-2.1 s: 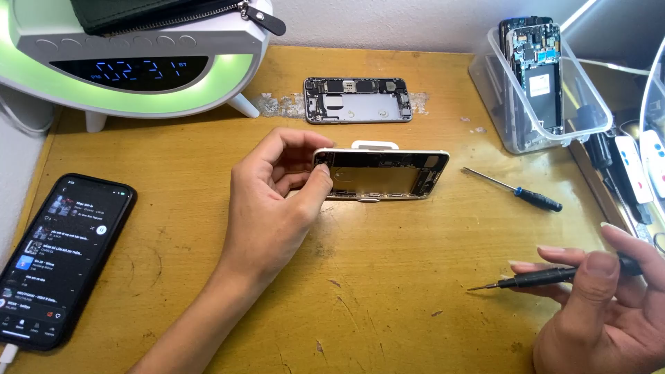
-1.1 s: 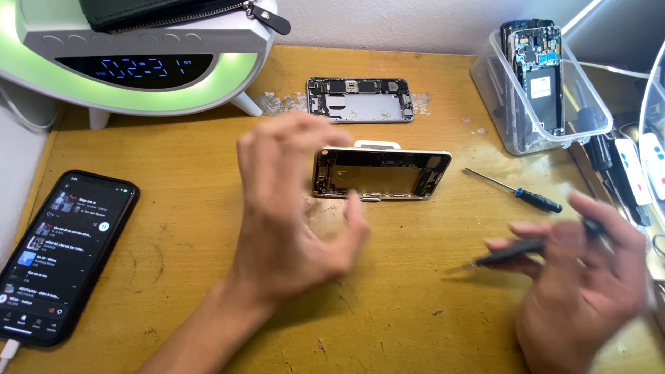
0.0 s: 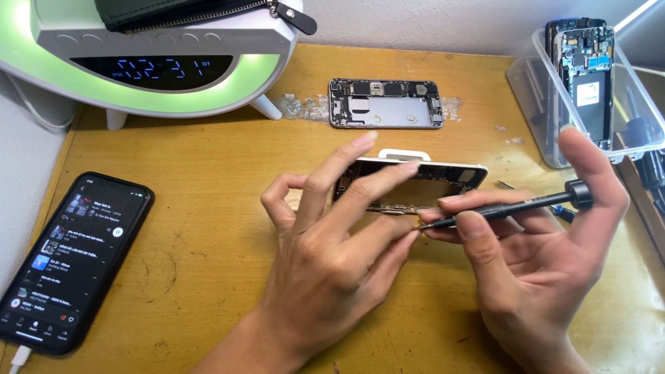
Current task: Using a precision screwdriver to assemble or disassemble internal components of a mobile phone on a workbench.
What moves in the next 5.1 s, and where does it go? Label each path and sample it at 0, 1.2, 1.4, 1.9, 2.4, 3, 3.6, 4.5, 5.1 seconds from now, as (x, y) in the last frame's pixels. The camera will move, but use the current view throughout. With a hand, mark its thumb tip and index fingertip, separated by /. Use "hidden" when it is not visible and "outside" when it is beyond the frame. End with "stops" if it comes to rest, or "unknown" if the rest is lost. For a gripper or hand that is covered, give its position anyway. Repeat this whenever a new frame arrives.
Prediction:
black precision screwdriver: (505, 210) (503, 204) (502, 204) (501, 204) (501, 206) (506, 207) (491, 210) (485, 210) (495, 207)
left hand: (414, 221)/(415, 225) (414, 222)/(399, 236) (416, 222)/(397, 241) (420, 228)/(401, 239) (418, 231)/(401, 239) (413, 230)/(402, 216) (384, 225)/(401, 157) (376, 222)/(398, 160) (391, 215)/(381, 234)
right hand: (460, 216)/(566, 143) (471, 199)/(545, 147) (469, 199)/(543, 147) (468, 201)/(543, 148) (465, 203)/(544, 146) (469, 201)/(560, 158) (455, 206)/(529, 180) (450, 207)/(520, 180) (462, 203)/(536, 177)

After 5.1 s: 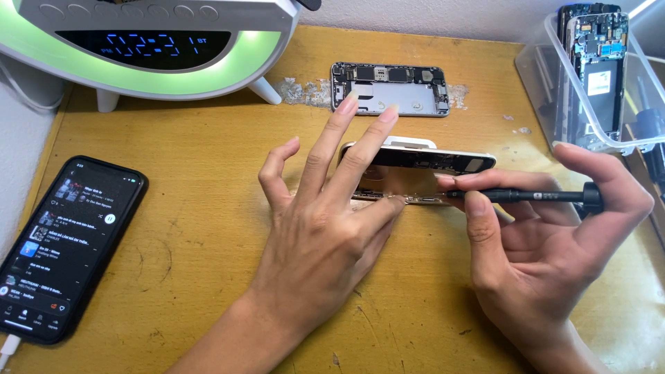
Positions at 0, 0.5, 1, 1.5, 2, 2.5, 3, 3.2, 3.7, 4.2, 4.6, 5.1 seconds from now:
black precision screwdriver: (507, 195) (504, 196) (505, 193) (504, 191) (498, 199) (496, 200) (495, 200) (496, 201) (503, 192) (495, 191) stops
left hand: (397, 204)/(386, 224) (396, 208)/(389, 225) (395, 207)/(388, 221) (393, 206)/(387, 216) (400, 209)/(378, 230) (398, 209)/(376, 233) (400, 211)/(379, 231) (399, 212)/(377, 235) stops
right hand: (471, 191)/(554, 163) (468, 192)/(546, 161) (471, 187)/(553, 154) (467, 186)/(552, 151) (460, 192)/(542, 150) (458, 193)/(540, 154) (455, 193)/(541, 154) (457, 194)/(540, 155) (469, 180)/(550, 151) (458, 182)/(533, 154) stops

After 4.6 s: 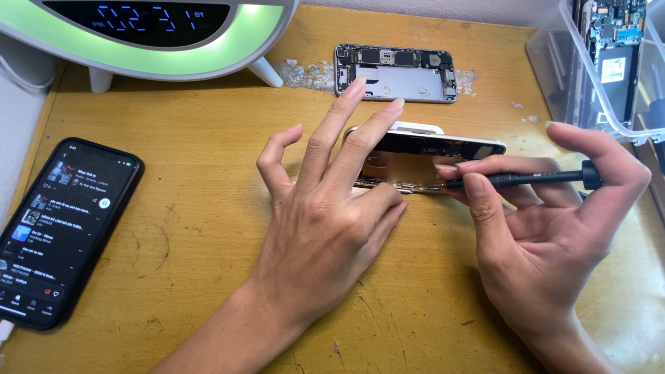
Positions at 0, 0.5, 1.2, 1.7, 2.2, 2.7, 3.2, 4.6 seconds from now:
black precision screwdriver: (506, 181) (505, 181) (504, 182) (504, 182) (506, 181) (504, 182) (511, 200) (513, 186)
left hand: (399, 194)/(376, 222) (399, 194)/(376, 222) (396, 195)/(376, 221) (396, 194)/(376, 220) (397, 196)/(375, 221) (397, 196)/(374, 218) (400, 196)/(375, 219) (360, 169)/(410, 121)
right hand: (465, 173)/(548, 141) (466, 172)/(551, 141) (464, 170)/(551, 141) (460, 170)/(549, 142) (465, 171)/(557, 139) (460, 170)/(550, 137) (467, 181)/(560, 150) (468, 172)/(562, 142)

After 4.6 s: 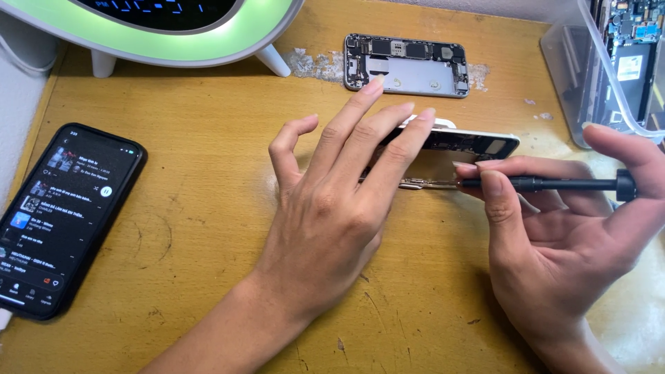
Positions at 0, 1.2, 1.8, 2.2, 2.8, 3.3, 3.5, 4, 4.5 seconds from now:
black precision screwdriver: (530, 184) (513, 193) (493, 170) (481, 154) (493, 133) (495, 140) (496, 133) (489, 137) (485, 139)
left hand: (371, 163)/(426, 113) (383, 169)/(433, 131) (375, 176)/(433, 137) (365, 182)/(432, 135) (379, 171)/(436, 130) (375, 172)/(438, 128) (397, 172)/(435, 126) (409, 187)/(399, 185) (404, 186)/(397, 193)
right hand: (482, 169)/(586, 138) (468, 174)/(564, 156) (490, 171)/(538, 93) (489, 146)/(504, 78) (512, 116)/(551, 29) (495, 105)/(535, 64) (525, 108)/(548, 39) (499, 108)/(533, 49) (499, 111)/(537, 49)

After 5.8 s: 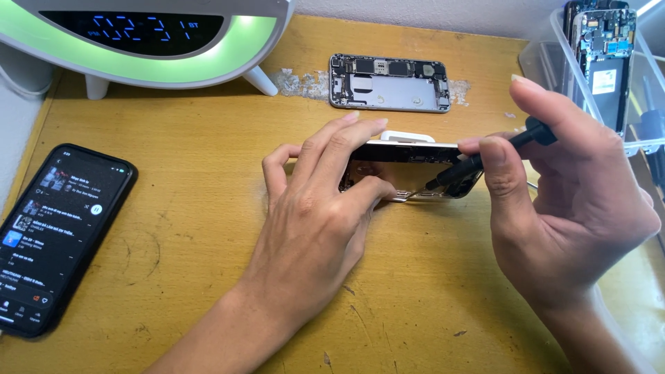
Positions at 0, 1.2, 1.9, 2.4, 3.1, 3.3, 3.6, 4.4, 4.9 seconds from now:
black precision screwdriver: (474, 165) (495, 182) (492, 185) (486, 187) (490, 186) (495, 175) (491, 176) (486, 177) (485, 177)
left hand: (379, 199)/(388, 198) (376, 199)/(384, 207) (371, 195)/(380, 194) (369, 194)/(384, 187) (384, 218)/(386, 194) (396, 220)/(390, 223) (401, 212)/(381, 225) (399, 214)/(378, 235) (398, 214)/(377, 236)
right hand: (488, 138)/(529, 93) (516, 136)/(537, 102) (511, 138)/(530, 105) (501, 141)/(517, 111) (513, 141)/(536, 108) (528, 133)/(554, 95) (524, 135)/(550, 95) (516, 138)/(543, 107) (513, 140)/(542, 110)

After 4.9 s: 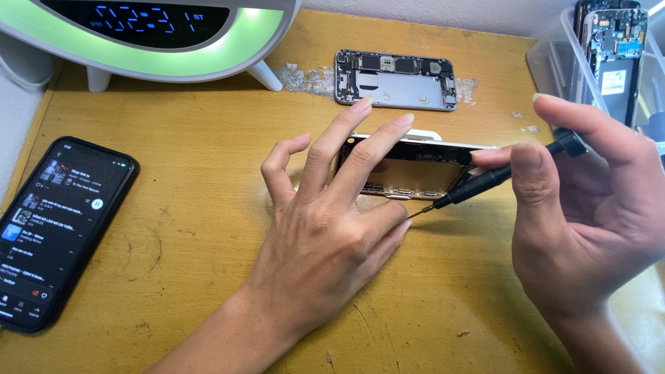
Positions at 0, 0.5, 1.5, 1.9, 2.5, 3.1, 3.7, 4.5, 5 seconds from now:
black precision screwdriver: (494, 178) (490, 190) (491, 185) (493, 185) (493, 186) (486, 194) (475, 215) (484, 195) (485, 179)
left hand: (403, 213)/(382, 236) (402, 210)/(379, 236) (401, 209)/(374, 234) (398, 211)/(378, 234) (397, 211)/(376, 237) (397, 219)/(379, 235) (399, 210)/(376, 237) (402, 203)/(378, 221) (393, 209)/(413, 137)
right hand: (523, 140)/(554, 110) (516, 166)/(549, 128) (519, 156)/(551, 126) (521, 157)/(557, 124) (521, 156)/(554, 122) (510, 172)/(533, 130) (438, 216)/(526, 177) (445, 192)/(548, 155) (451, 178)/(548, 141)

